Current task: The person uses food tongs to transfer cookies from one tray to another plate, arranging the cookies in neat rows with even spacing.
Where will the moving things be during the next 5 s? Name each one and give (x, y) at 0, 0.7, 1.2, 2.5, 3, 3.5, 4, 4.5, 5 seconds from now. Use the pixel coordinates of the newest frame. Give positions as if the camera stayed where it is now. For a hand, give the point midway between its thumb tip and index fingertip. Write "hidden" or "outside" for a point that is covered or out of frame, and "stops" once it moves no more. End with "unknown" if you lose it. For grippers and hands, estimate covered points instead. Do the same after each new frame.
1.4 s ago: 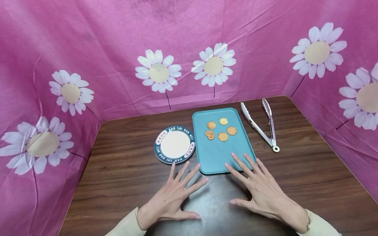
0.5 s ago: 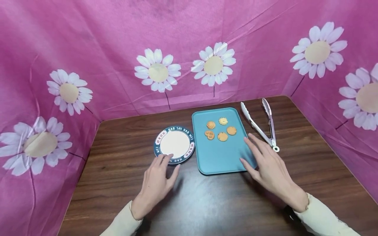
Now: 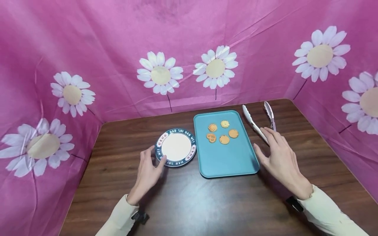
white and steel food tongs: (263, 125) (264, 126) (264, 126) (263, 125) (260, 124) (258, 122) (255, 124) (252, 127) (249, 127)
right hand: (264, 138) (275, 128) (274, 126) (270, 128) (270, 124) (267, 123) (262, 125) (259, 128) (255, 128)

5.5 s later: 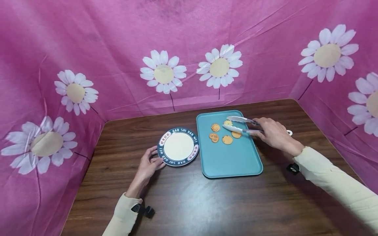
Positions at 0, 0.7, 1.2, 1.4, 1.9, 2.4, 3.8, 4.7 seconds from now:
white and steel food tongs: (252, 127) (251, 127) (252, 128) (253, 128) (252, 127) (248, 127) (216, 137) (201, 142)
pale yellow ring cookie: (228, 124) (228, 124) (228, 124) (228, 124) (227, 123) (222, 124) (192, 138) (179, 144)
right hand: (257, 127) (256, 127) (257, 128) (257, 128) (257, 128) (252, 127) (221, 138) (205, 143)

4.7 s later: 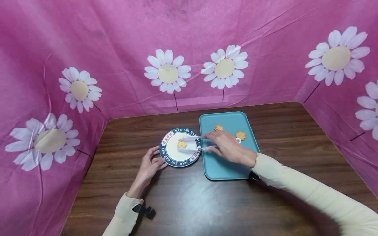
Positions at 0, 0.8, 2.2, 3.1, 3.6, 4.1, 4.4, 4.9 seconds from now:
white and steel food tongs: (204, 143) (198, 143) (192, 143) (195, 140) (204, 137) (217, 133) (223, 133) (230, 132)
pale yellow ring cookie: (182, 145) (175, 146) (169, 146) stops
right hand: (208, 144) (200, 143) (194, 143) (198, 140) (209, 137) (220, 135) (227, 134) (234, 132)

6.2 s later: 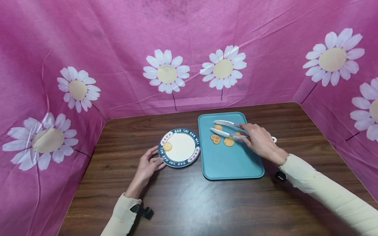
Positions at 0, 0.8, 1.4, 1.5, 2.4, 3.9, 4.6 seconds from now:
white and steel food tongs: (238, 132) (241, 134) (241, 134) (241, 134) (239, 132) (222, 137) (212, 140)
golden swirl cookie: (218, 128) (218, 128) (218, 128) (218, 128) (216, 127) (198, 134) (189, 139)
right hand: (243, 132) (246, 133) (246, 133) (247, 134) (245, 132) (225, 137) (216, 141)

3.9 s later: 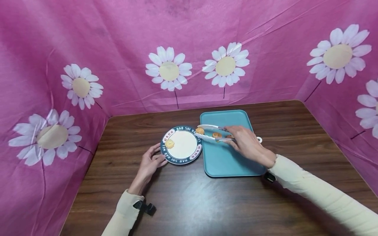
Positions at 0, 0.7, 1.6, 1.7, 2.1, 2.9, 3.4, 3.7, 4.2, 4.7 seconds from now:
white and steel food tongs: (224, 134) (214, 138) (204, 141) (204, 141) (203, 140) (201, 139) (204, 139) (211, 136) (223, 136) (234, 137)
golden swirl cookie: (200, 132) (191, 136) (182, 140) stops
right hand: (228, 135) (218, 139) (207, 142) (206, 142) (205, 141) (204, 141) (206, 140) (213, 137) (227, 137) (237, 138)

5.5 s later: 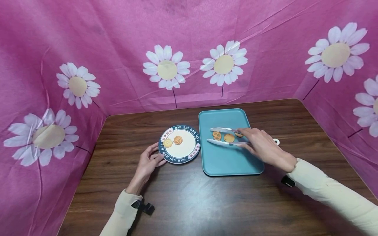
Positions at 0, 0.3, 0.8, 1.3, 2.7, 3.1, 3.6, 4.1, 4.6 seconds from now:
white and steel food tongs: (239, 138) (240, 137) (243, 139) (244, 139) (250, 138) (248, 138) (244, 136) (243, 135) (241, 133)
right hand: (241, 139) (244, 138) (246, 139) (248, 139) (255, 139) (253, 138) (251, 137) (249, 136) (247, 134)

